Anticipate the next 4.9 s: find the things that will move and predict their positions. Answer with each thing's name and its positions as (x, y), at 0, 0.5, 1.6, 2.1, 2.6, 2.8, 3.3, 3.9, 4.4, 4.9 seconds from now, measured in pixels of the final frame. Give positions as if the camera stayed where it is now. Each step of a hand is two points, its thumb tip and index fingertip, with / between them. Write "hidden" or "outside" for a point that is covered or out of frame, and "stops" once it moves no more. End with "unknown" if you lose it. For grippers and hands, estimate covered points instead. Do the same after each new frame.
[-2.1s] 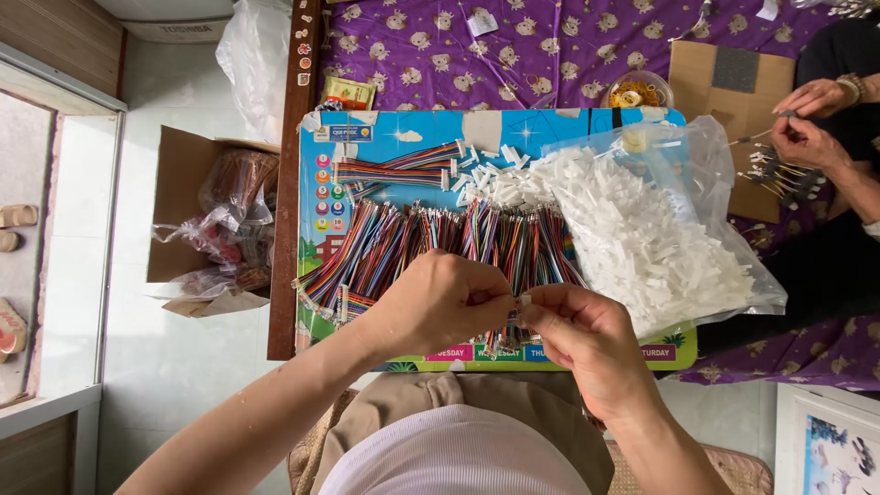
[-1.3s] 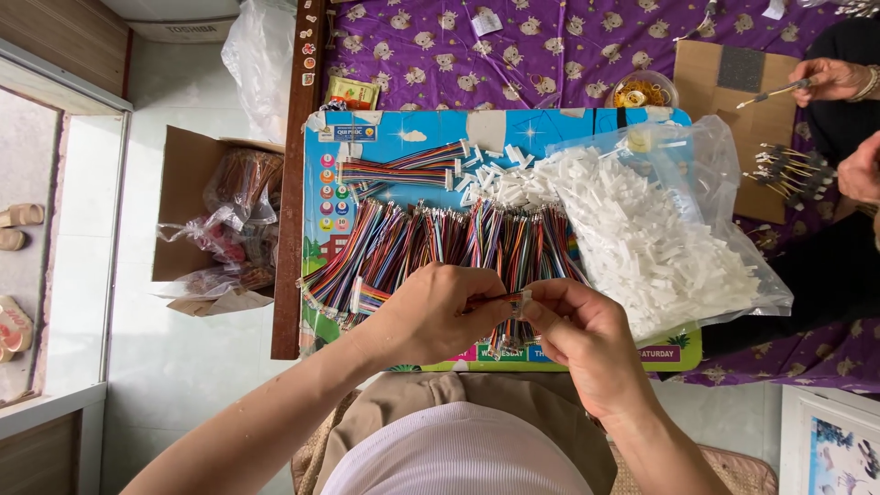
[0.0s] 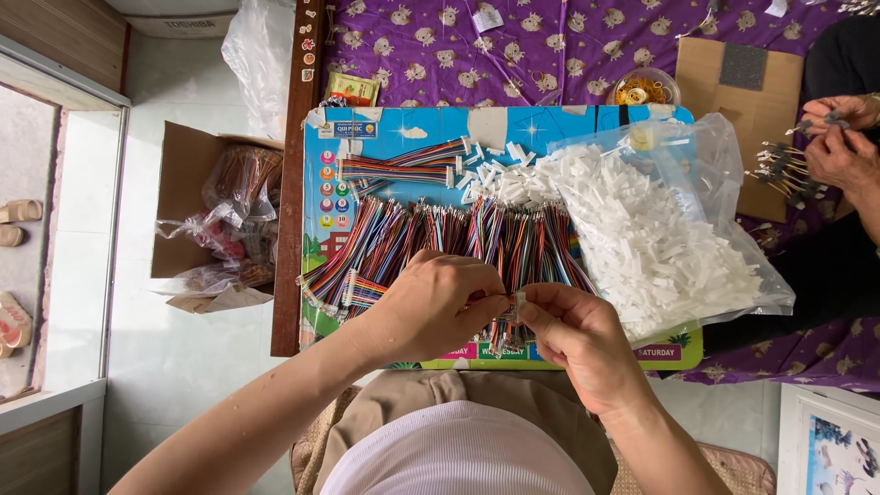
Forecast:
left hand: (501, 294)/(475, 307) (508, 299)/(485, 310) (502, 300)/(473, 313) (496, 300)/(472, 310) (490, 295)/(461, 316) (490, 295)/(461, 322) (498, 289)/(474, 306) (501, 290)/(481, 302) (493, 288)/(480, 309) (499, 297)/(497, 308)

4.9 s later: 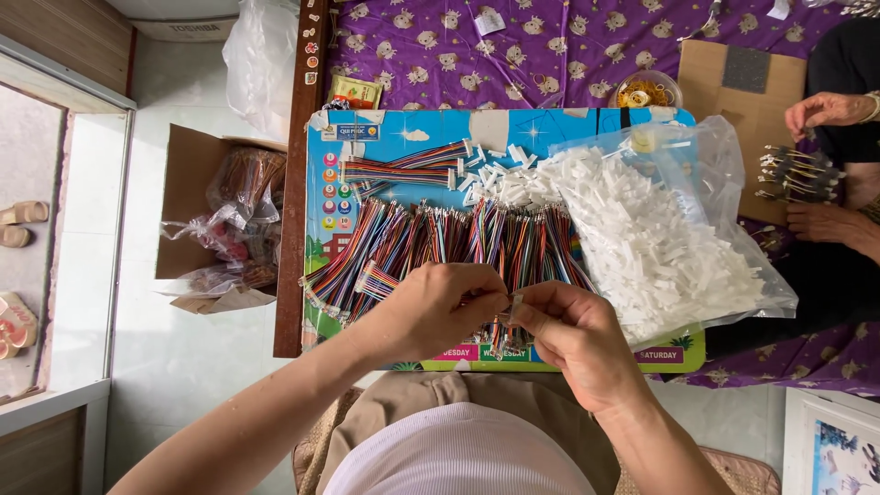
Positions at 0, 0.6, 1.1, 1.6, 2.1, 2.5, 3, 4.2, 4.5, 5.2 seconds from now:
rainbow ribbon cable with white connectors: (436, 297) (433, 300) (443, 306) (444, 310) (440, 310) (440, 307) (451, 311) (449, 319) (446, 320) (460, 294)
left hand: (499, 300)/(498, 311) (492, 302)/(483, 318) (497, 287)/(467, 313) (487, 299)/(486, 311) (483, 293)/(485, 307) (496, 289)/(486, 310) (515, 302)/(509, 318) (505, 311)/(491, 328) (505, 310)/(496, 323) (520, 323)/(506, 300)
right hand: (519, 314)/(517, 304) (512, 311)/(511, 302) (525, 317)/(516, 300) (528, 315)/(516, 299) (524, 315)/(515, 301) (523, 314)/(517, 299) (539, 321)/(531, 312) (531, 322)/(523, 317) (529, 320)/(523, 309) (545, 305)/(539, 288)

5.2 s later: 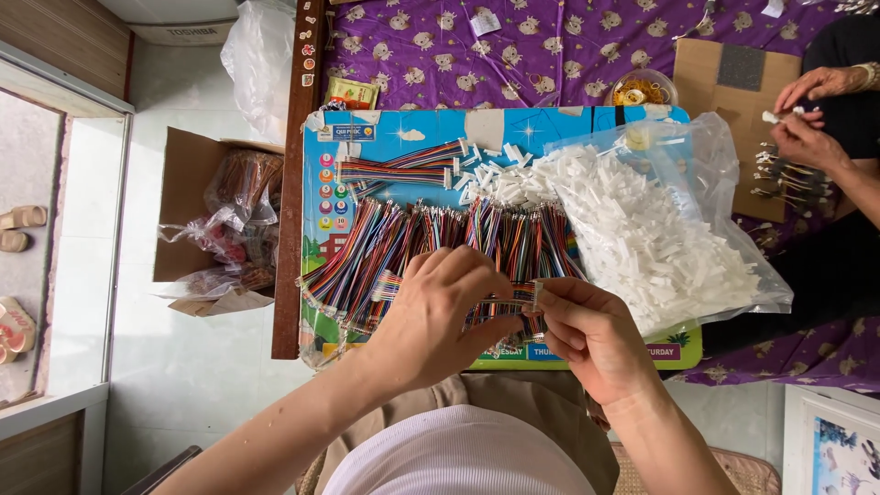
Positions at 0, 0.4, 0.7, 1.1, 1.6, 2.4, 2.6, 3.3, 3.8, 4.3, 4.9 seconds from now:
rainbow ribbon cable with white connectors: (457, 293) (448, 301) (439, 312) (443, 299) (442, 292) (393, 171) stops
rainbow ribbon cable with white connectors: hidden hidden hidden hidden hidden (586, 260) (574, 249) (486, 244) (489, 317) (477, 320) (474, 328)
left hand: (518, 321)/(503, 298) (499, 300)/(492, 303) (505, 309)/(501, 302) (500, 310)/(489, 313) (503, 293)/(497, 307) (501, 268)/(510, 263) (544, 303)/(556, 296) (491, 235)/(502, 247) (530, 286)/(520, 298) (533, 286)/(529, 303) (528, 292)/(526, 312)
right hand: (542, 303)/(536, 287) (530, 305)/(525, 290) (524, 299)/(515, 294) (526, 313)/(517, 300) (517, 302)/(511, 292) (607, 295)/(595, 310) (607, 306)/(584, 303) (516, 332)/(537, 364) (535, 254)/(518, 260) (541, 254)/(519, 265) (525, 253)/(510, 271)

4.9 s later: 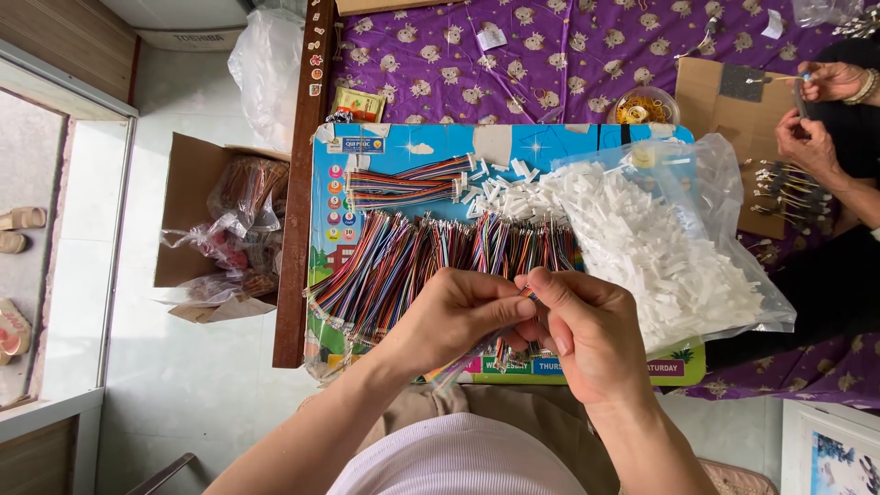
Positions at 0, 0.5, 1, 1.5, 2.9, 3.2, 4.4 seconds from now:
rainbow ribbon cable with white connectors: (484, 344) (465, 332) (457, 339) (434, 340) stops
left hand: (538, 309)/(535, 328) (519, 319)/(520, 334) (518, 351)/(523, 361) (501, 343)/(498, 353) (498, 344)/(487, 354) stops
right hand: (535, 270)/(520, 287) (530, 296)/(515, 269) (521, 324)/(505, 278) (534, 327)/(519, 321) (531, 328)/(519, 314) (525, 327)/(514, 318) (512, 335)/(508, 325)

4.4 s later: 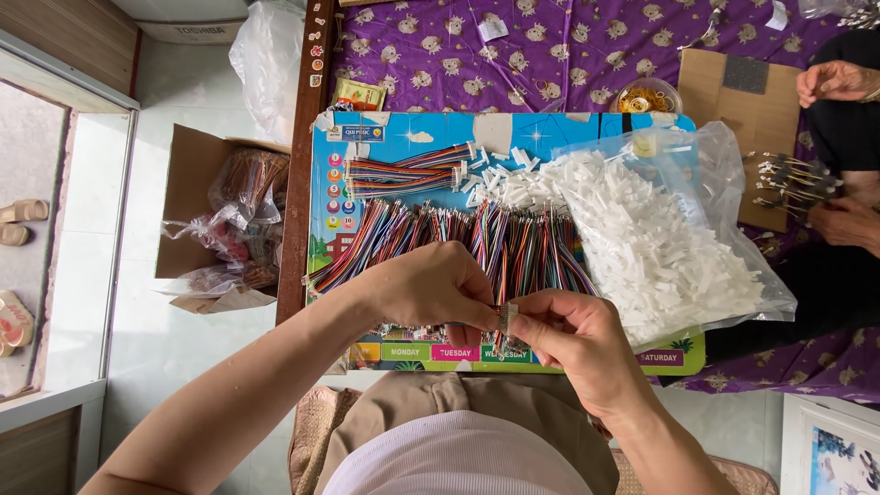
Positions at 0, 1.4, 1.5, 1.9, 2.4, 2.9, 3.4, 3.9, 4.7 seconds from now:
rainbow ribbon cable with white connectors: (429, 325) (436, 316) (432, 315) (424, 301) (422, 295) (429, 292) (423, 305) stops
left hand: (500, 326)/(483, 337) (497, 293)/(474, 322) (492, 298)/(467, 324) (499, 313)/(474, 337) (493, 309)/(458, 323) (489, 300)/(467, 316) (493, 314)/(475, 326) (484, 285)/(478, 303) (489, 292)/(482, 301)
right hand: (512, 324)/(508, 314) (524, 314)/(516, 305) (524, 315)/(515, 309) (513, 320)/(511, 314) (508, 324)/(513, 318) (516, 315)/(516, 298) (511, 310)/(506, 298) (512, 316)/(506, 303) (512, 319)/(508, 308)

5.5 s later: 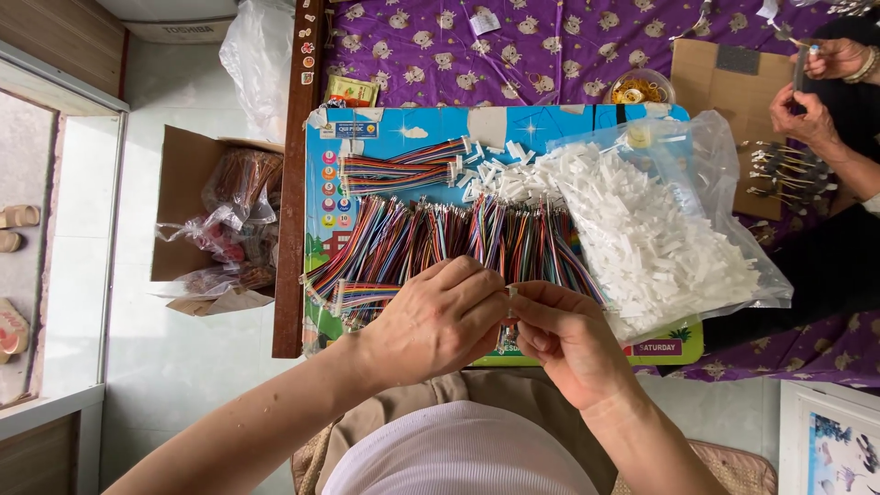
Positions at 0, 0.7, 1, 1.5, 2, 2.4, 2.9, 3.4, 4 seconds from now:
rainbow ribbon cable with white connectors: (421, 297) (395, 169) (390, 175) stops
rainbow ribbon cable with metal terminals: hidden hidden (582, 259) (549, 245) (504, 237) (508, 233) (493, 246) (489, 269) (491, 341)
left hand: (504, 314)/(497, 312) (427, 170)/(429, 165) (483, 224)/(483, 218) (566, 305)/(564, 336) (543, 288)/(540, 294) (549, 294)/(531, 322) (514, 258)/(475, 287) (469, 198)/(492, 196) (532, 317)/(540, 327)
right hand: (519, 306)/(508, 302) (598, 303)/(612, 307) (584, 308)/(599, 311) (568, 322)/(551, 326) (533, 323)/(543, 354) (537, 314)/(528, 323) (525, 326)/(545, 361) (517, 360)/(521, 390) (549, 275)/(528, 276)

